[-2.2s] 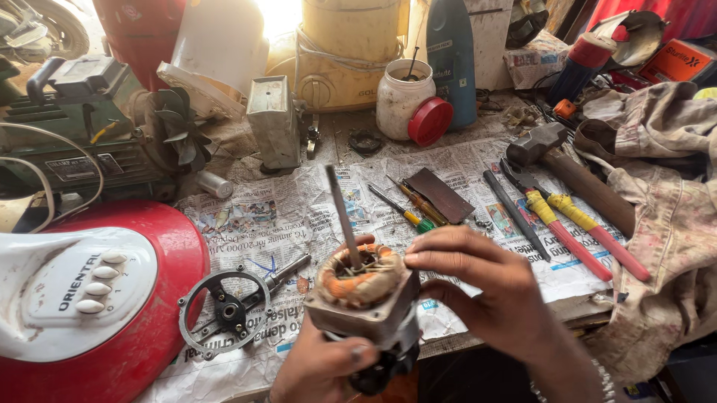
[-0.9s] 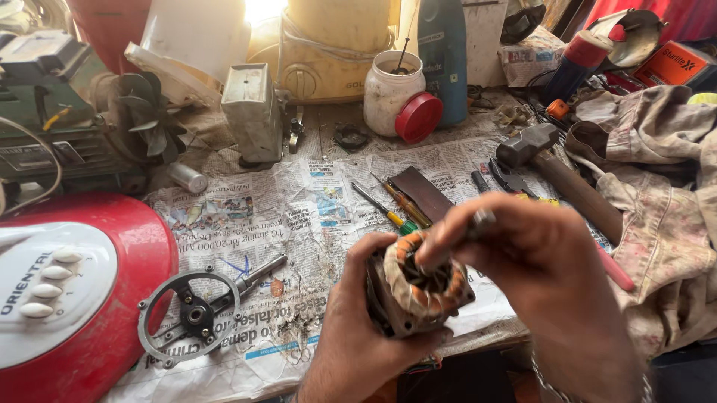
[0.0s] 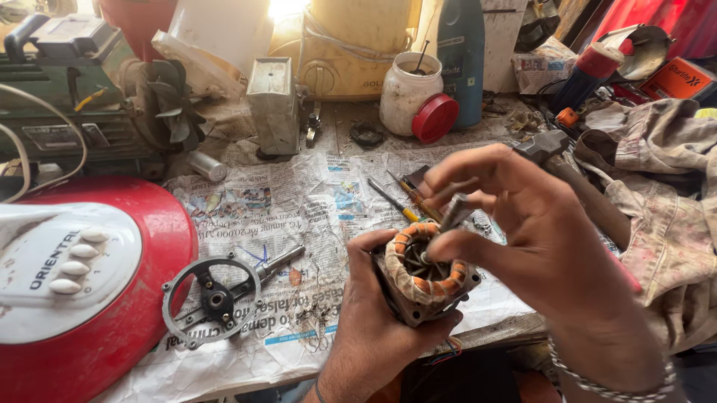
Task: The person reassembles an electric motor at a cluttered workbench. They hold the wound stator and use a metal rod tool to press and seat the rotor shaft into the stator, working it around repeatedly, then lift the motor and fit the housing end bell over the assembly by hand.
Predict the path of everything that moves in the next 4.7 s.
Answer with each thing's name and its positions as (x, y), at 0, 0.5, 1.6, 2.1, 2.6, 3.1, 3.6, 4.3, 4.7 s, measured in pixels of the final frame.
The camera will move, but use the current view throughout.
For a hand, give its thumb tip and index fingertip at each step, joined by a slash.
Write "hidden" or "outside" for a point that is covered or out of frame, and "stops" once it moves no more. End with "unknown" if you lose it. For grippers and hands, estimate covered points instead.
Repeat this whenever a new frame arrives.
motor stator with copper windings: (426, 274) (425, 276) (425, 279) (423, 278) (424, 279) (425, 280) (425, 279) (415, 284) (420, 290)
rotor with steel shaft: (443, 228) (436, 228) (436, 238) (435, 234) (436, 236) (437, 240) (436, 239) (423, 245) (430, 257)
left hand: (462, 316)/(396, 234) (455, 313)/(393, 238) (458, 319)/(390, 240) (458, 316)/(391, 240) (457, 316)/(391, 241) (457, 318)/(392, 240) (462, 321)/(389, 238) (454, 318)/(383, 244) (460, 318)/(392, 247)
right hand: (441, 238)/(438, 192) (446, 223)/(432, 198) (458, 235)/(434, 208) (453, 237)/(431, 207) (459, 241)/(437, 210) (455, 241)/(432, 209) (458, 221)/(436, 199) (444, 225)/(417, 201) (454, 246)/(437, 227)

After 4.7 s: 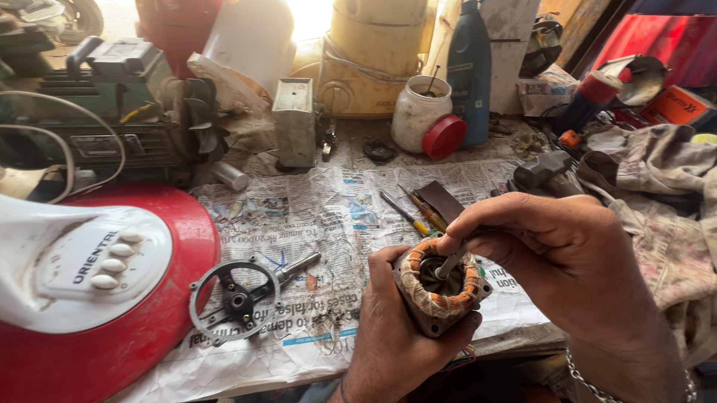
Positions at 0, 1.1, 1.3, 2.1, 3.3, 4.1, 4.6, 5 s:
rotor with steel shaft: (454, 256) (458, 247) (457, 246) (450, 243) (460, 248) (461, 245) (465, 242) (482, 235)
left hand: (479, 315)/(416, 250) (474, 314)/(412, 251) (475, 314)/(411, 250) (470, 314)/(406, 250) (481, 312)/(417, 248) (481, 314)/(415, 249) (484, 318)/(417, 244) (476, 328)/(414, 221)
right hand: (476, 247)/(461, 230) (454, 240)/(444, 247) (452, 240)/(443, 246) (446, 237)/(435, 244) (467, 246)/(466, 215) (489, 237)/(470, 214) (485, 238)/(463, 213) (513, 221)/(485, 200)

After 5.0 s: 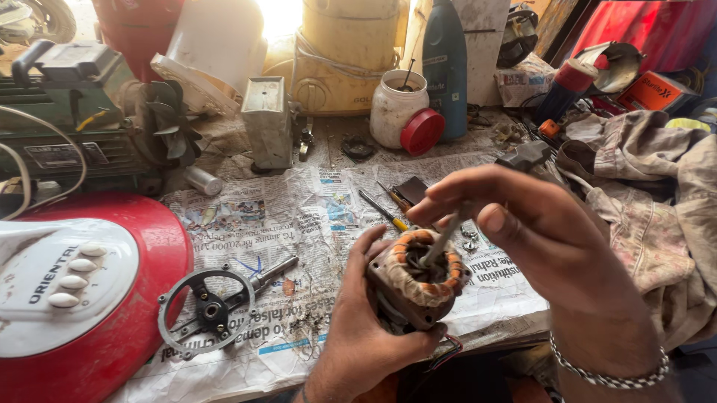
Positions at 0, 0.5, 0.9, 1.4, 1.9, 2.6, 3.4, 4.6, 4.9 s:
rotor with steel shaft: (444, 237) (452, 224) (450, 213) (448, 223) (449, 221) (451, 230) stops
left hand: (443, 333)/(382, 223) (454, 328)/(386, 227) (459, 310)/(390, 233) (468, 323)/(392, 242) (467, 320)/(387, 238) (472, 329)/(389, 242) (478, 332)/(388, 243) stops
right hand: (474, 223)/(447, 201) (473, 219)/(471, 181) (441, 216)/(439, 174) (440, 239)/(436, 192) (451, 232)/(435, 196) (447, 249)/(436, 233) (437, 249)/(447, 223) (451, 262)/(438, 233) (435, 259)/(429, 232)

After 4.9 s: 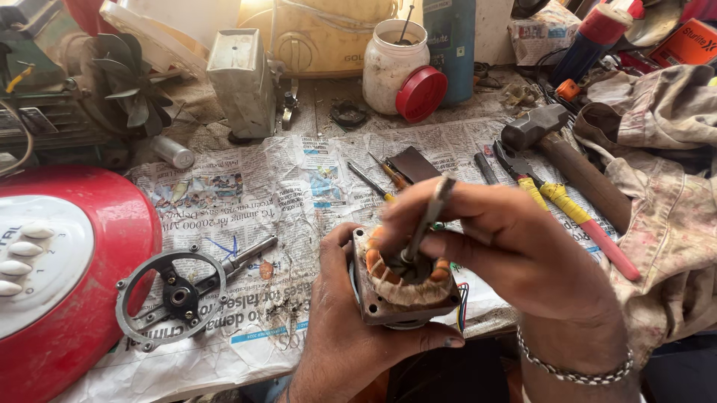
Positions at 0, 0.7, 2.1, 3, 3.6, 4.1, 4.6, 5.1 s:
rotor with steel shaft: (426, 221) (433, 214) (431, 206) (428, 207) (428, 205) (424, 203) (425, 203) (420, 210)
left hand: (459, 340)/(363, 228) (462, 336)/(366, 227) (460, 333)/(363, 225) (457, 329)/(364, 222) (453, 327)/(368, 222) (450, 319)/(366, 222) (445, 321)/(364, 222) (445, 324)/(363, 224)
right hand: (403, 251)/(397, 216) (423, 247)/(427, 229) (423, 219)/(458, 127) (421, 224)/(418, 134) (438, 219)/(440, 117) (452, 238)/(428, 179) (449, 227)/(448, 128) (454, 225)/(433, 155)

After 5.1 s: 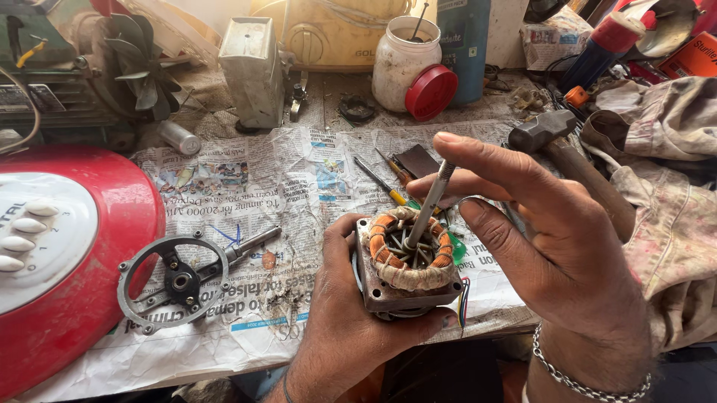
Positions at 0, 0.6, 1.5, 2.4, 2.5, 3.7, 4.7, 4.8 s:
motor stator with copper windings: (407, 264) (411, 269) (413, 273) (414, 276) (414, 280) stops
rotor with steel shaft: (430, 203) (436, 205) (438, 214) (442, 220) (445, 226) stops
left hand: (447, 320)/(368, 217) (452, 324)/(375, 222) (457, 333)/(377, 224) (464, 344)/(377, 219) (465, 350)/(381, 220) (453, 337)/(399, 225) stops
right hand: (463, 220)/(447, 147) (437, 216)/(464, 138) (434, 229)/(441, 190) (441, 250)/(429, 207) (461, 251)/(449, 213) (431, 250)/(436, 238) (428, 250)/(429, 233) (429, 243)/(432, 229)

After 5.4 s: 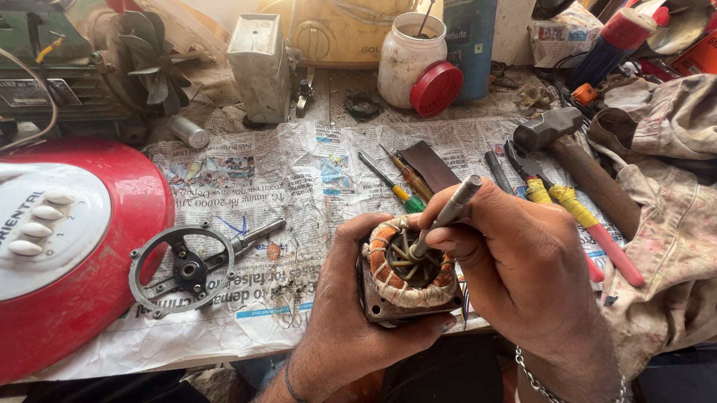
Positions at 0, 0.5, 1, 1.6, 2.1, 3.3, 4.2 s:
motor stator with copper windings: (410, 274) (408, 276) (407, 290) (406, 282) (397, 254) (411, 271) (443, 269)
rotor with steel shaft: (445, 216) (445, 219) (429, 259) (426, 236) (405, 179) (427, 202) (490, 157)
left hand: (447, 325)/(395, 218) (443, 326)/(395, 218) (456, 352)/(399, 221) (443, 335)/(395, 226) (391, 303)/(379, 199) (436, 318)/(398, 225) (459, 328)/(451, 208)
right hand: (428, 226)/(432, 217) (434, 229)/(434, 220) (418, 267)/(410, 247) (412, 250)/(419, 233) (410, 204)/(390, 170) (408, 216)/(418, 194) (495, 169)/(479, 150)

